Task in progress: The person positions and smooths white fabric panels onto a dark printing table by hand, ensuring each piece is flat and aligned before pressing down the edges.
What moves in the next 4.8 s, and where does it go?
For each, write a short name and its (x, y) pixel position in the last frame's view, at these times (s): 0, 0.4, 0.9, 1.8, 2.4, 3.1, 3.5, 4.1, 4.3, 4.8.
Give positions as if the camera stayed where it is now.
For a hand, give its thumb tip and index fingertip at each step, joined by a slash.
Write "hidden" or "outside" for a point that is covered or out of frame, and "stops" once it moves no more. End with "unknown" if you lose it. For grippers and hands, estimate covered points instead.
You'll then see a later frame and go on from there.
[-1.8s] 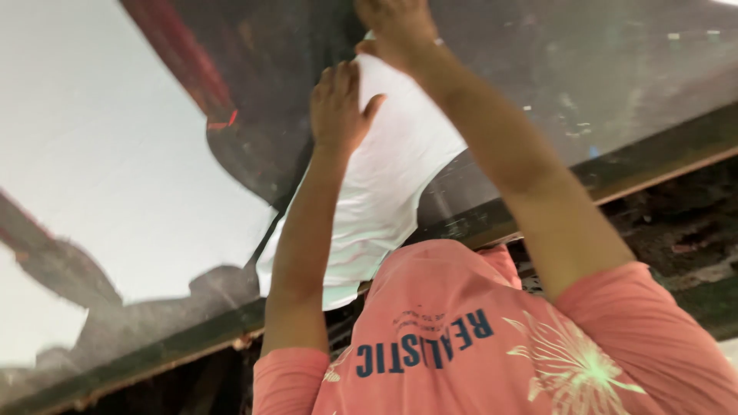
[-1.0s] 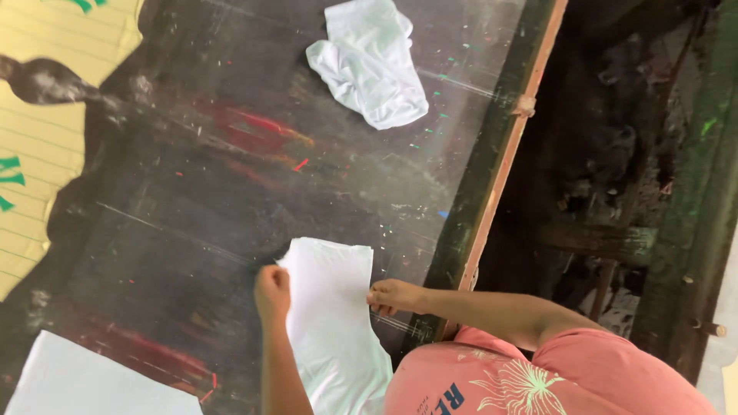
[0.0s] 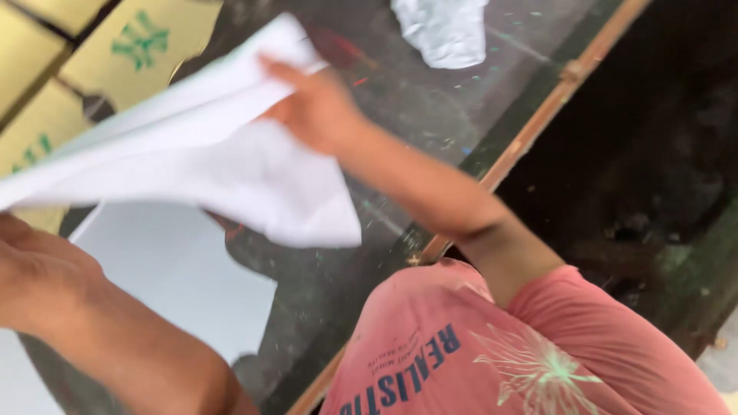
white fabric shirt panel: (225, 150) (321, 185) (327, 161) (327, 184) (320, 189) (334, 200) (333, 187) (345, 200) (374, 220) (383, 193)
left hand: (14, 225)/(13, 201) (285, 291)/(289, 283) (378, 228)/(378, 239) (367, 241)/(370, 250) (361, 253)/(366, 254) (327, 266)/(326, 252) (312, 261)/(318, 261) (273, 319)/(280, 297) (297, 325)/(306, 311) (254, 359)/(267, 328)
right hand: (280, 74)/(264, 68) (385, 217)/(374, 203) (377, 245)/(377, 240) (368, 234)/(370, 240) (365, 241)/(365, 244) (383, 231)/(391, 226) (379, 241)/(378, 235) (462, 197)/(459, 184) (457, 213)/(438, 206) (528, 124)/(500, 116)

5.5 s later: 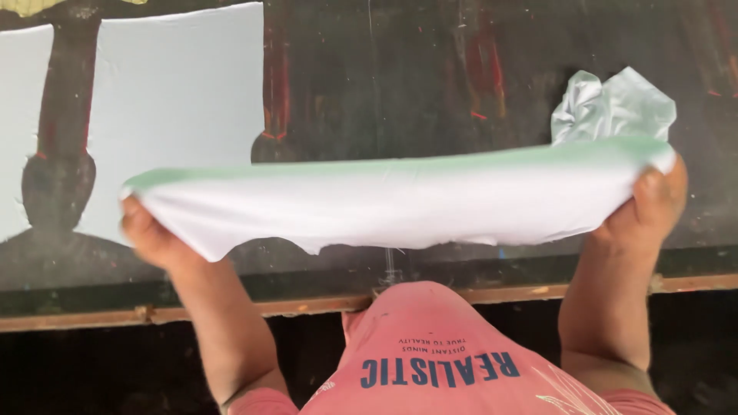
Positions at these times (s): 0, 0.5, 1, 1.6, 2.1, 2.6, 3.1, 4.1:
white fabric shirt panel: (398, 202) (368, 95) (372, 17) (373, 80) (375, 83) (379, 101) (379, 142) (384, 167)
left hand: (139, 202)/(164, 186) (216, 12)/(231, 12) (199, 7)/(217, 1) (287, 148)/(295, 148) (297, 164)/(303, 168) (295, 185)/(300, 191) (293, 191)/(294, 193) (344, 216)/(342, 210)

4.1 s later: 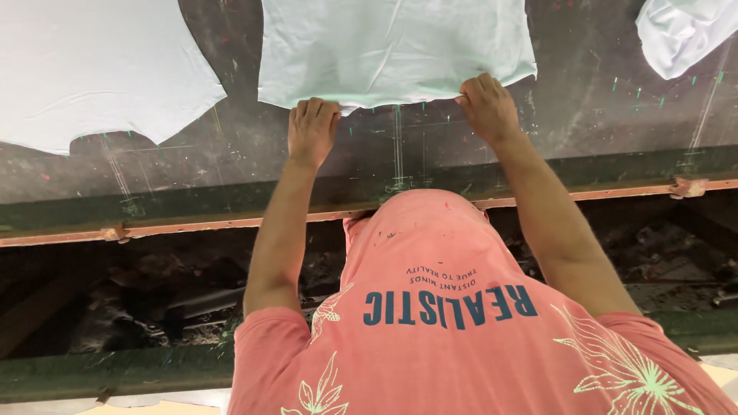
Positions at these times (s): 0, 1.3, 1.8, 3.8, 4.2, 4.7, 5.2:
white fabric shirt panel: (395, 37) (397, 67) (397, 72) (398, 33) outside outside outside
left hand: (338, 116)/(335, 110) (335, 123)/(333, 122) (333, 124)/(331, 123) (418, 93)/(423, 54) (408, 98)/(404, 51) (426, 82)/(421, 37) outside
right hand: (456, 100)/(466, 92) (468, 106)/(474, 105) (468, 109)/(473, 108) (469, 100)/(472, 96) (512, 53)/(535, 46) (522, 76)/(533, 67) outside

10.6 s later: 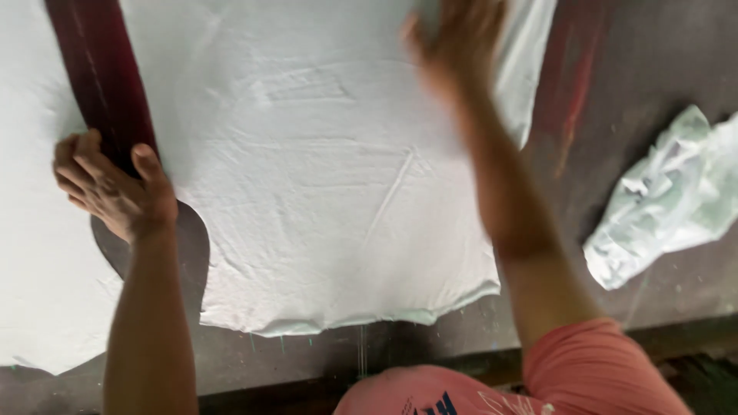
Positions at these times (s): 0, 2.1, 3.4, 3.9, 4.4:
white fabric shirt panel: (340, 133) hidden (336, 168) (319, 184) (331, 189)
left hand: (140, 153)/(101, 141) (138, 144)/(91, 135) (160, 147)/(151, 153) unknown

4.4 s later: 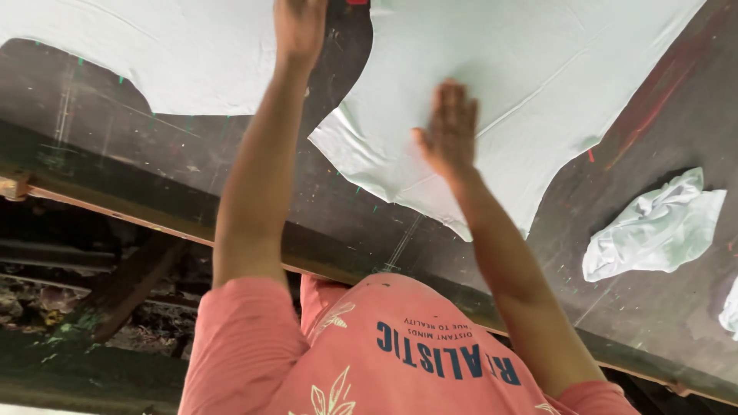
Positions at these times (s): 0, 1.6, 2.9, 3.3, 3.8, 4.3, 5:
white fabric shirt panel: (496, 69) (484, 96) (471, 148) (469, 123) (458, 122) (483, 95) (473, 126)
left hand: outside (447, 15)/outside (393, 226)/(412, 189) (465, 214)/(488, 190) (505, 206)/(534, 174) (558, 144)/(562, 111) (509, 261)/(533, 240)
right hand: (411, 126)/(441, 84) (569, 106)/(608, 111) (452, 265)/(467, 249) (479, 246)/(484, 242) (501, 233)/(533, 223) (516, 245)/(536, 236) (526, 259)/(544, 243)

